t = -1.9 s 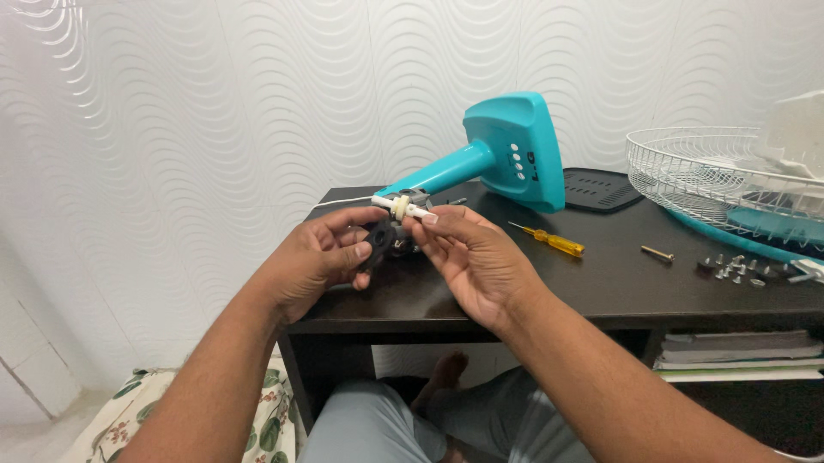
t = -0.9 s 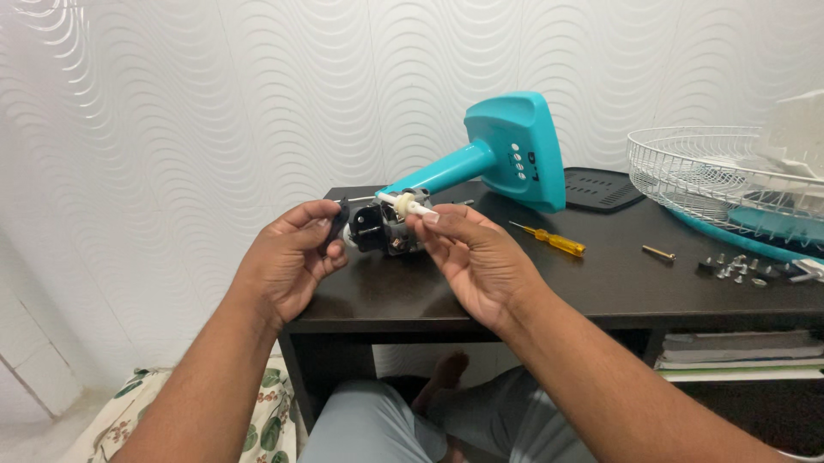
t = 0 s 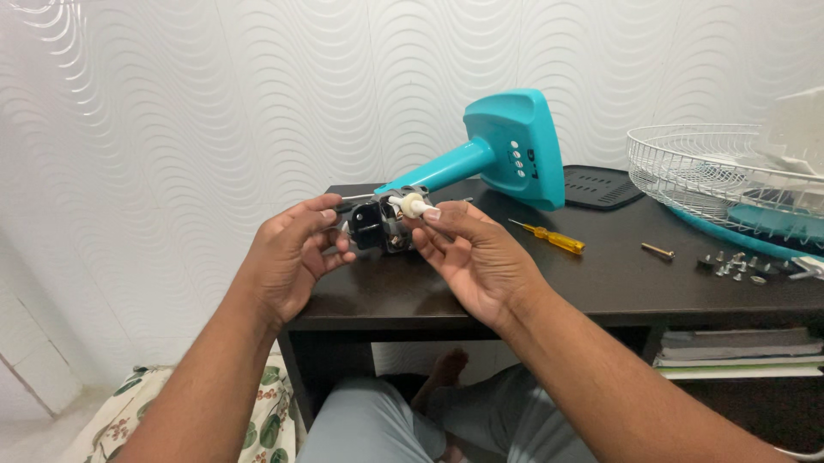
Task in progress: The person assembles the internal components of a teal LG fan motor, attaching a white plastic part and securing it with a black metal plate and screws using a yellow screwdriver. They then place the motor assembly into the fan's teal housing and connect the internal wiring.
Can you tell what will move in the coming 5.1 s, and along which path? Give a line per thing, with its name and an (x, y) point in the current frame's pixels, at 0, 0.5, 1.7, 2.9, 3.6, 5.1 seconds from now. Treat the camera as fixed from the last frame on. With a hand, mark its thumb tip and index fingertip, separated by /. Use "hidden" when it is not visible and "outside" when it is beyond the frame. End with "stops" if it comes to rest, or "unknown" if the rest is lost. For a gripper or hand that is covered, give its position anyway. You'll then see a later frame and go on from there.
white plastic gear shaft: (412, 205) (402, 213) (371, 225) (369, 221) hidden (381, 221)
black cover plate: (332, 211) (318, 206) (325, 210) (343, 221) (374, 219) (382, 226)
left hand: (332, 212)/(344, 199) (293, 203)/(327, 211) (300, 206)/(330, 208) (318, 211)/(334, 217) (357, 232)/(360, 226) (370, 237)/(360, 203)
right hand: (431, 209)/(439, 209) (421, 218)/(428, 217) (379, 228)/(387, 228) (370, 231)/(387, 213) (391, 204)/(391, 199) (398, 223)/(401, 218)

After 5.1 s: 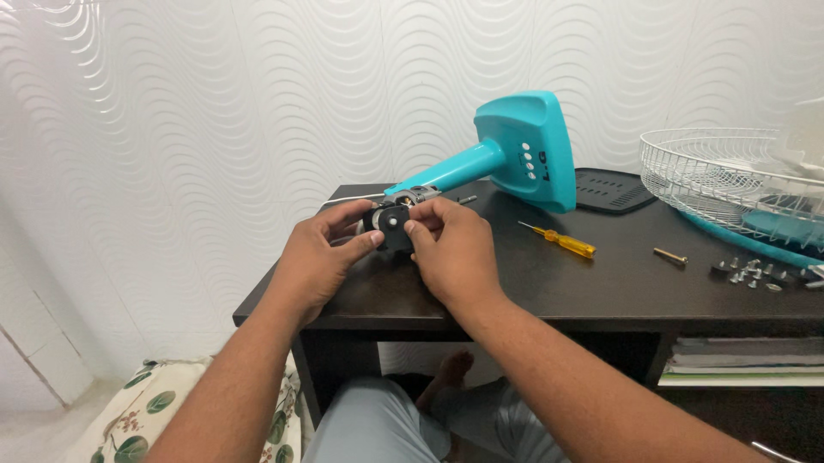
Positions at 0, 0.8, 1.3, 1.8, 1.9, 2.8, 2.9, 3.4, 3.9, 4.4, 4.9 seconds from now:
black cover plate: (393, 228) (388, 229) (395, 231) (392, 225) (392, 224) (388, 227) (387, 226) (380, 226) stops
right hand: (409, 224)/(412, 219) (393, 232)/(399, 218) (393, 238)/(404, 216) (387, 236)/(397, 219) (388, 240)/(397, 216) (401, 254)/(395, 204) (401, 252)/(395, 202) (431, 289)/(434, 272) (685, 301)/(693, 289) (817, 306)/(819, 305) (793, 285)/(807, 254)

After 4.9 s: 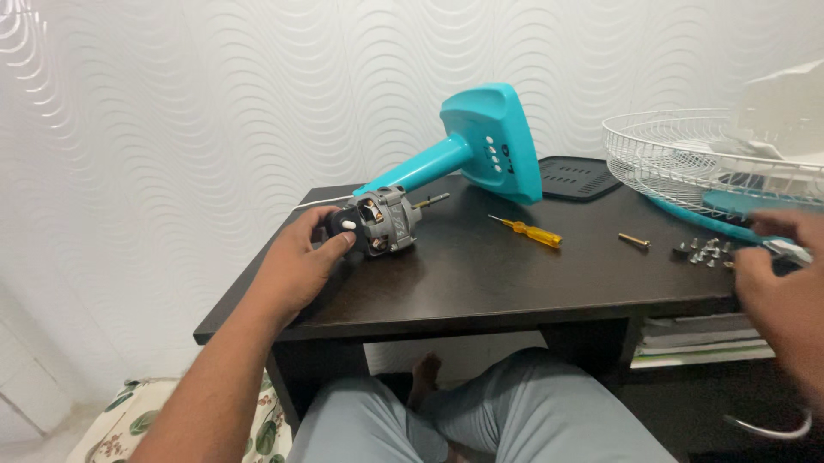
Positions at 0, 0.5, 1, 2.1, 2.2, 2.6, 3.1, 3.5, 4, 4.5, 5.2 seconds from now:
right hand: (750, 257)/(762, 227) (749, 259)/(759, 237) (738, 252)/(746, 239) (699, 265)/(710, 257) (698, 264)/(708, 254) (699, 266)/(705, 256) (700, 263)/(711, 252) (698, 264)/(708, 250) (709, 267)/(766, 238) (711, 266)/(780, 231) (748, 276)/(777, 245)

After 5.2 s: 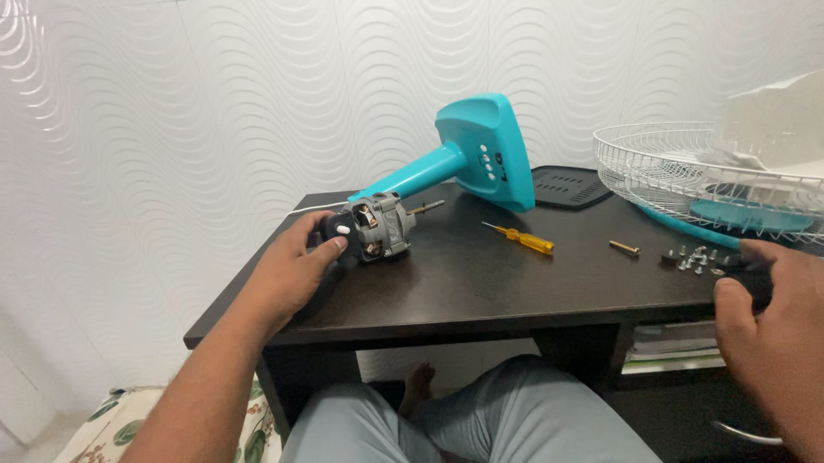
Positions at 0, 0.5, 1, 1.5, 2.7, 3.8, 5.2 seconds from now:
small silver screw: hidden hidden hidden hidden (709, 266) hidden (349, 218)
right hand: (735, 285)/(763, 256) (729, 276)/(737, 268) (741, 279)/(777, 246) (789, 282)/(795, 263) (710, 277)/(719, 263) (605, 278)/(612, 274) (356, 222)/(355, 210)

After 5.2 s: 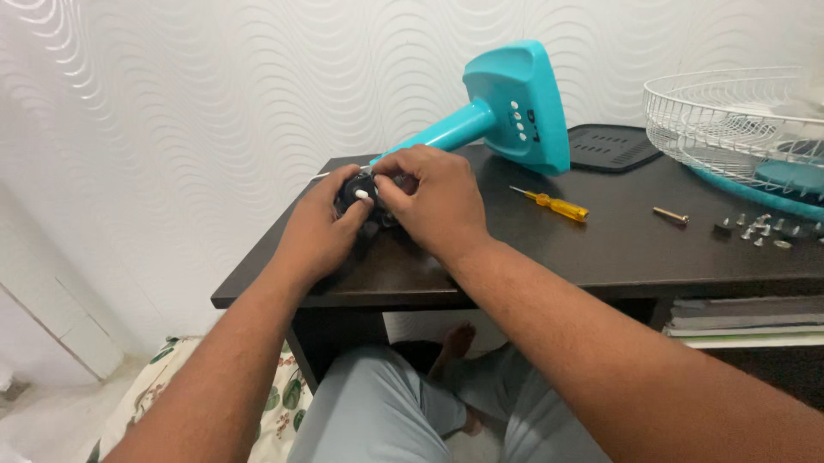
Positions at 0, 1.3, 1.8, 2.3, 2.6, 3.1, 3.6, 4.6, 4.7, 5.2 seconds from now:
right hand: (381, 182)/(379, 169) (376, 186)/(380, 179) (378, 188)/(380, 177) (374, 186)/(381, 178) (374, 188)/(379, 180) (374, 186)/(379, 178) (374, 187)/(377, 179) (482, 166)/(483, 158) (525, 154)/(524, 149) (568, 210)/(577, 212)

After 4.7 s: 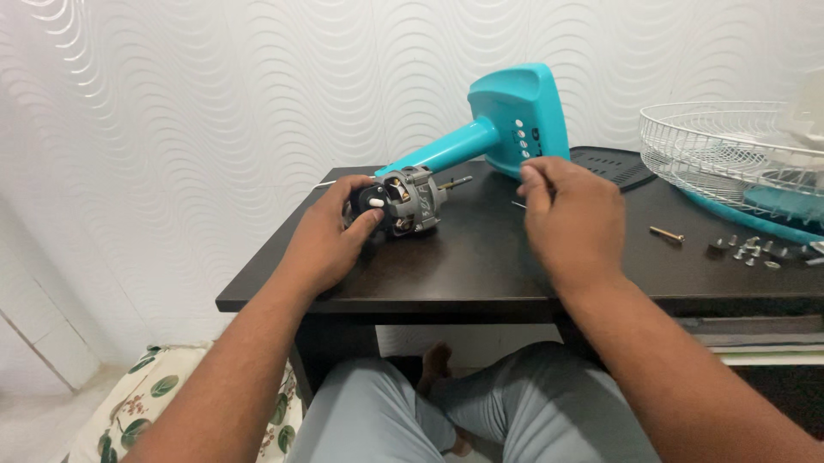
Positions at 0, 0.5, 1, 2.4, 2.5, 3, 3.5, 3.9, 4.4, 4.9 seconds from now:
yellow screwdriver: (556, 220) (562, 227) (493, 173) (429, 202) (431, 202) (427, 201) (429, 200) stops
right hand: (528, 173)/(526, 168) (565, 228)/(573, 230) (490, 177)/(489, 163) (418, 205)/(429, 198) (419, 205)/(430, 198) (414, 204)/(428, 194) (422, 202)/(435, 185) (439, 172)/(441, 203) (428, 188)/(440, 194) (432, 190)/(438, 184)

